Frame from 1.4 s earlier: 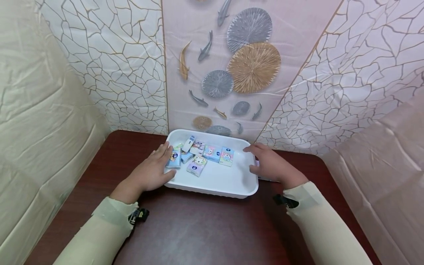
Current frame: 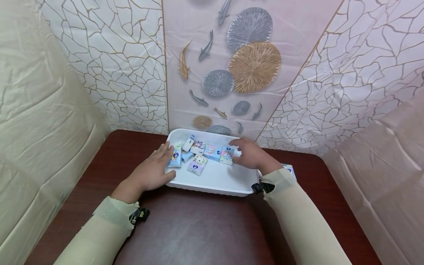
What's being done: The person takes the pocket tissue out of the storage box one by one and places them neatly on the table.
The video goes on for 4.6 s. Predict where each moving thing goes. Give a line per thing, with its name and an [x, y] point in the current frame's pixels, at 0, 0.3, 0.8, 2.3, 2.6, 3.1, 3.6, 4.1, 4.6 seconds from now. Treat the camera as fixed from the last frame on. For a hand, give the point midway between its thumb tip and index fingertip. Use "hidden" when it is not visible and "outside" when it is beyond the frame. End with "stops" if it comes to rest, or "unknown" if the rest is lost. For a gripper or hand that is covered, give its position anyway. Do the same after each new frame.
pastel blue-pink tissue pack: [227, 155] [227, 155] [227, 155] [227, 153] [227, 153] [227, 151] [229, 147] [231, 145] [234, 147]

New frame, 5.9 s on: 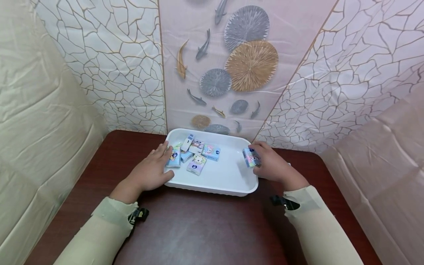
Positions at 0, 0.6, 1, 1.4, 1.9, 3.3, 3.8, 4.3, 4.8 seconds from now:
pastel blue-pink tissue pack: [252, 157] [261, 161] [274, 161] [288, 163] [295, 165] [298, 171] stops
right hand: [255, 156] [263, 160] [275, 160] [290, 163] [297, 165] [301, 169] [301, 169] [299, 169] [297, 163]

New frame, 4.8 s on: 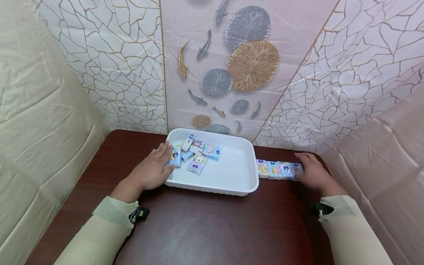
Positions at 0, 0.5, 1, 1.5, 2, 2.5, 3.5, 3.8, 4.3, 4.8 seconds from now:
right hand: [298, 163] [281, 155] [260, 153] [247, 154] [236, 152] [231, 149] [224, 147] [221, 147] [216, 147] [215, 150]

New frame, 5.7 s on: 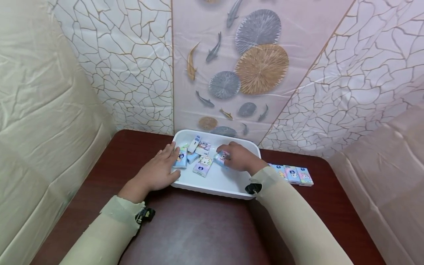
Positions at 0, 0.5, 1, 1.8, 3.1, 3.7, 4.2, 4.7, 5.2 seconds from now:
light blue tissue pack: [223, 158] [234, 152] [252, 152] [274, 159] [310, 171] [317, 176] stops
right hand: [225, 156] [237, 150] [255, 149] [277, 156] [315, 166] [323, 171] [320, 173] [320, 172] [319, 168]

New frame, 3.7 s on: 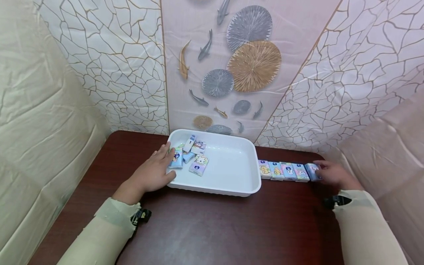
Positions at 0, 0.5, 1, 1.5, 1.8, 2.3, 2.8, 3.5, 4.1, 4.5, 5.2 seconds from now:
right hand: [319, 167] [316, 168] [316, 168] [315, 164] [308, 155] [287, 149] [264, 149] [232, 142] [217, 141] [210, 142] [204, 145]

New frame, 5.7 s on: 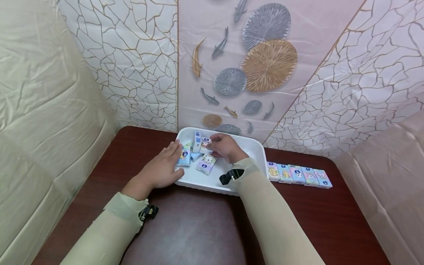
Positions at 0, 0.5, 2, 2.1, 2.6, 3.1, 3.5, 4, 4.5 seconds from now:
lilac tissue pack with orange cartoon: [207, 144] [207, 145] [233, 145] [236, 146] [245, 153] [263, 159] [276, 168] [282, 177] [277, 188]
right hand: [212, 143] [213, 142] [241, 142] [243, 143] [252, 149] [270, 157] [283, 163] [288, 174] [283, 183]

